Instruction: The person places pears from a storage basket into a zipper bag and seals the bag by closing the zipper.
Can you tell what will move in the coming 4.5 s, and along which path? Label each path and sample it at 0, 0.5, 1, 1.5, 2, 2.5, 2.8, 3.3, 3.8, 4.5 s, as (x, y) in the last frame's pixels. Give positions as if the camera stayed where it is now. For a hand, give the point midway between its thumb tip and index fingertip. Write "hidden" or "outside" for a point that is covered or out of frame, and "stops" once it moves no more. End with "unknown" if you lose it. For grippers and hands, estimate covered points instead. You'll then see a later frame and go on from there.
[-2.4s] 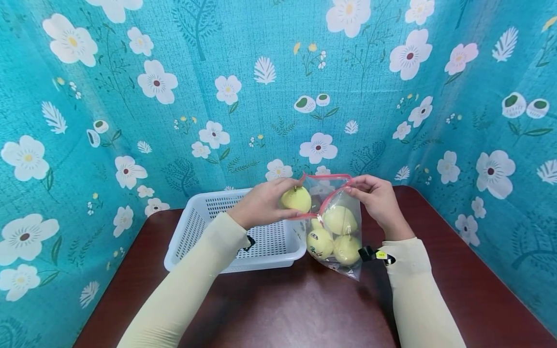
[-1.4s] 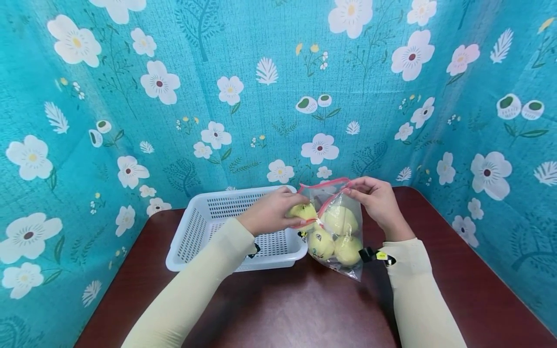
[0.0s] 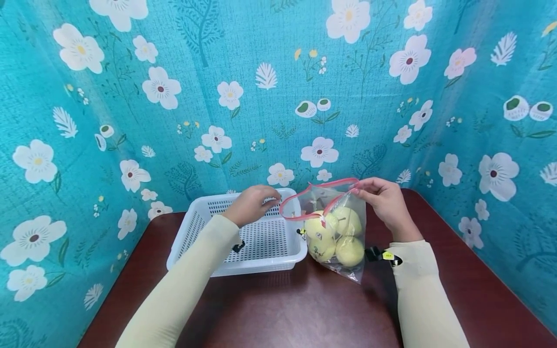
clear zipper bag with red zip and cartoon print: (333, 228) (333, 228) (329, 227) (326, 227) (325, 223) (320, 220) (323, 219) (327, 221) (331, 220) (334, 223)
left hand: (284, 203) (306, 197) (315, 182) (317, 182) (319, 186) (313, 183) (310, 183) (303, 186) (299, 193) (297, 203)
right hand: (359, 188) (358, 189) (368, 178) (353, 208) (333, 221) (332, 221) (340, 218) (356, 209) (367, 195) (380, 189)

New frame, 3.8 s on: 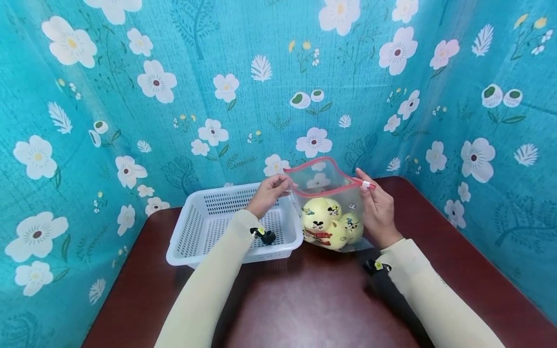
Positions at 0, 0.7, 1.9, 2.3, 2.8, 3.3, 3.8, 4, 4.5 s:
clear zipper bag with red zip and cartoon print: (329, 207) (332, 209) (336, 223) (336, 230) stops
yellow pear: (319, 213) (318, 218) (319, 231) (318, 239) stops
left hand: (297, 183) (295, 192) (286, 206) (287, 215) (287, 218) (287, 220) (288, 220) (289, 217) (306, 190)
right hand: (362, 181) (374, 176) (393, 183) (392, 192) (386, 195) stops

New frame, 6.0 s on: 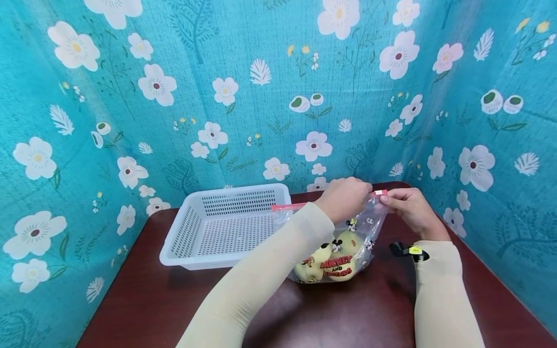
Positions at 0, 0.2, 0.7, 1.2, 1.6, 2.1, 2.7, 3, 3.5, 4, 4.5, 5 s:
left hand: (373, 198) (375, 197) (375, 198) (386, 202) (384, 201) (376, 201) (374, 202) (375, 202) (373, 203) (370, 205) stops

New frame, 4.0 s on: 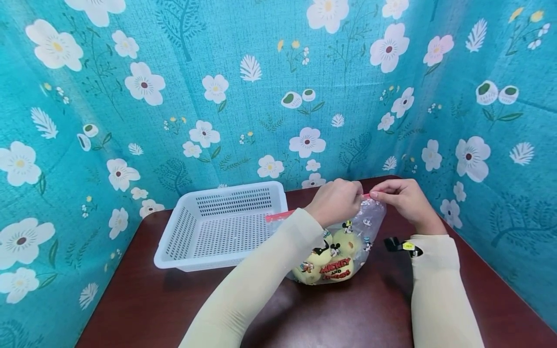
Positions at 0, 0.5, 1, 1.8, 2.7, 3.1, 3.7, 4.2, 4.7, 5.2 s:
left hand: (364, 199) (361, 200) (361, 198) (362, 200) (353, 200) (349, 198) (345, 198) stops
right hand: (377, 192) (377, 192) (377, 192) (366, 197) (369, 196) (370, 194) (370, 194) (364, 192) (349, 198) (350, 199)

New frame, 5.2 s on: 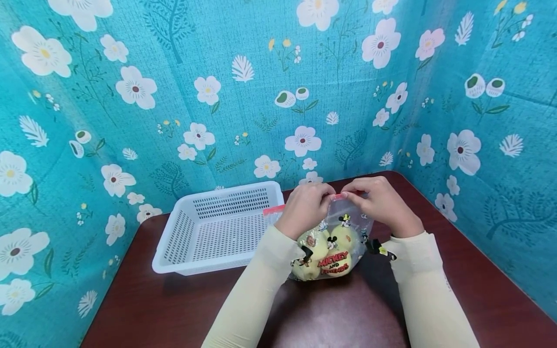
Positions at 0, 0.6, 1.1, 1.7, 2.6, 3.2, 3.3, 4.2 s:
left hand: (340, 197) (336, 196) (332, 196) (327, 196) (324, 197) (323, 197) (322, 198) (325, 202)
right hand: (346, 197) (347, 196) (349, 195) (350, 193) (343, 196) (329, 200) (328, 201) (329, 205)

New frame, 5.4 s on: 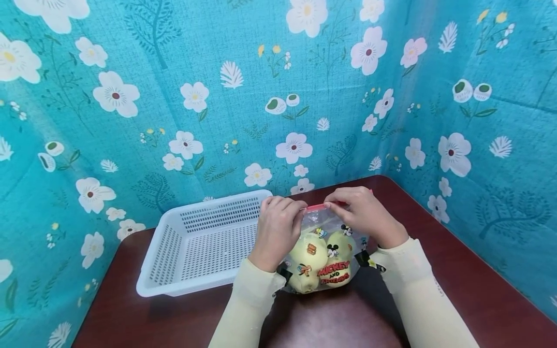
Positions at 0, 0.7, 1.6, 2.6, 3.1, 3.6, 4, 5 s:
left hand: (311, 208) (307, 207) (306, 207) (298, 206) (297, 205) (297, 205) (296, 205) (291, 205)
right hand: (329, 208) (318, 205) (310, 210) (315, 206) (316, 204) (305, 204) (301, 207) (301, 207)

